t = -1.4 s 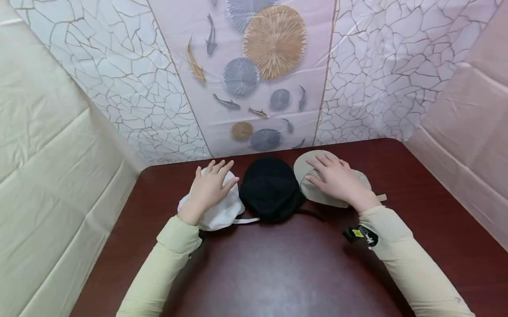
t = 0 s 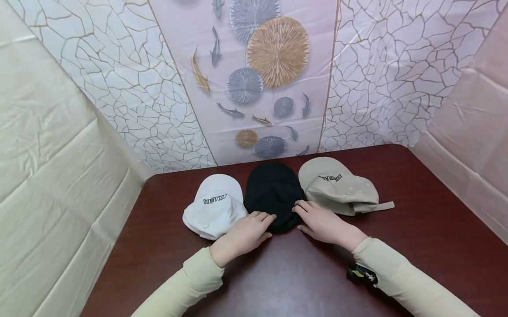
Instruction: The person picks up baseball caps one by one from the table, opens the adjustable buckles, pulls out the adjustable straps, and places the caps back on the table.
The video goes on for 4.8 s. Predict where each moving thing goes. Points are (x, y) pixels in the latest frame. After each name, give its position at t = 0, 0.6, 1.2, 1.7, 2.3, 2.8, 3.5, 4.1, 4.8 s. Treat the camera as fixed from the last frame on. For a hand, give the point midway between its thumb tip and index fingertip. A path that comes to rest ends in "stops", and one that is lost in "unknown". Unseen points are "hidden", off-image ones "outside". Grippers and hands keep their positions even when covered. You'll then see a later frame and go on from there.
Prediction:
left hand: (278, 224) (277, 212) (273, 177) (268, 174) (266, 179) (259, 176) (269, 220) (278, 223) (277, 227)
right hand: (300, 218) (300, 210) (309, 185) (310, 211) (294, 199) (298, 200) (286, 207) (285, 217) (286, 221)

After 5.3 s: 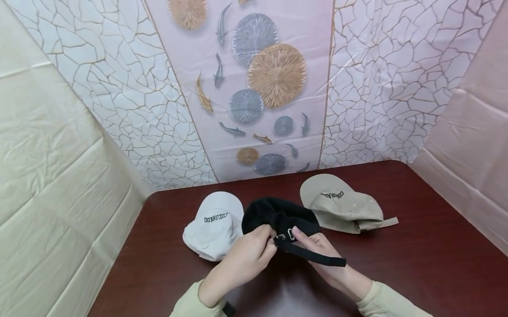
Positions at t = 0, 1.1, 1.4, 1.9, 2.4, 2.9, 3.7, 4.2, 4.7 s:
left hand: (278, 240) (291, 247) (286, 244) (279, 249) (282, 247) (283, 247) (275, 255) (271, 253) (258, 257)
right hand: (292, 237) (301, 239) (303, 242) (305, 241) (304, 237) (301, 240) (316, 232) (322, 232) (327, 243)

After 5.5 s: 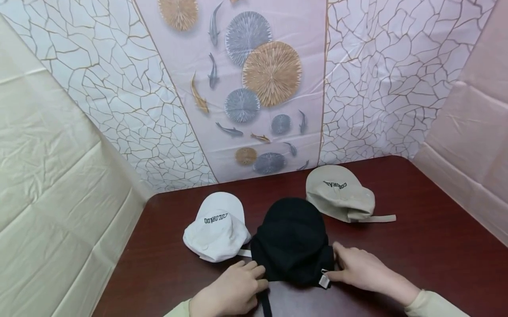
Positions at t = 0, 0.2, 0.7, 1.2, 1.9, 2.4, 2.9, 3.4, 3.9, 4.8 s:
black baseball cap: (291, 242) (292, 241) (285, 234) (281, 212) stops
white baseball cap: (217, 227) (217, 227) (217, 227) (217, 227) (217, 227) (217, 227) (214, 215) (214, 217) (214, 228) (220, 226)
left hand: (267, 288) (267, 272) (275, 266) (277, 239) (277, 234) (217, 211) (214, 232) (220, 246) (214, 240) (203, 220)
right hand: (332, 267) (326, 252) (314, 243) (310, 219) (312, 212) (282, 191) (247, 216) (244, 236) (240, 229) (281, 199)

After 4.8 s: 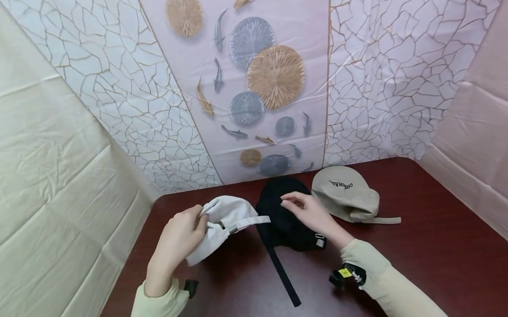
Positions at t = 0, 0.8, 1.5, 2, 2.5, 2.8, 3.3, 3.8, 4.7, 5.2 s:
white baseball cap: (223, 225) (226, 230) (233, 230) (229, 228) (231, 221) (231, 218) (230, 218) (229, 219) (233, 215) (233, 213)
left hand: (208, 220) (214, 223) (224, 228) (200, 216) (237, 235) (241, 231) (245, 234) (243, 235) (243, 233) (251, 235)
right hand: (285, 201) (265, 222) (249, 224) (249, 221) (246, 220) (246, 222) (248, 223) (248, 227) (246, 223) (250, 220)

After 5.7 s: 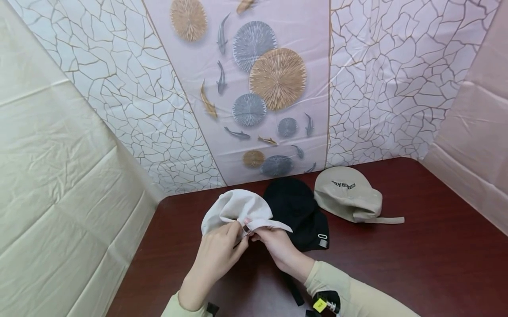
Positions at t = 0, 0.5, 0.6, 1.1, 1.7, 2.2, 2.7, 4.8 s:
left hand: (245, 235) (239, 240) (238, 241) (236, 240) (230, 233) (227, 228) (222, 226) (196, 234)
right hand: (253, 224) (261, 215) (262, 214) (262, 214) (256, 224) (256, 227) (254, 228) (268, 216)

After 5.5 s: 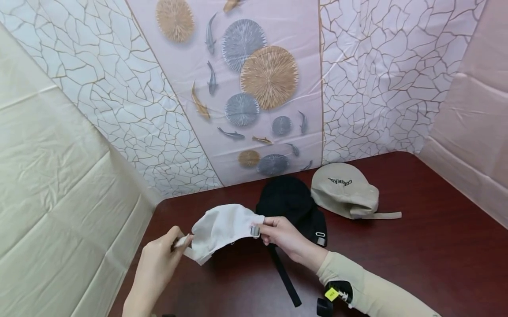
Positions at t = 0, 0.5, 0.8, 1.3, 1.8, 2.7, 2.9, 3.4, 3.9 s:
white baseball cap: (223, 229) (231, 245) (232, 245) (232, 246) (233, 249) (232, 248) (232, 249) (221, 229) (218, 218)
left hand: (194, 242) (235, 289) (243, 302) (241, 301) (216, 278) (228, 274) (228, 273) (218, 250) (215, 234)
right hand: (258, 227) (267, 268) (273, 271) (276, 270) (267, 241) (260, 266) (261, 266) (245, 245) (237, 232)

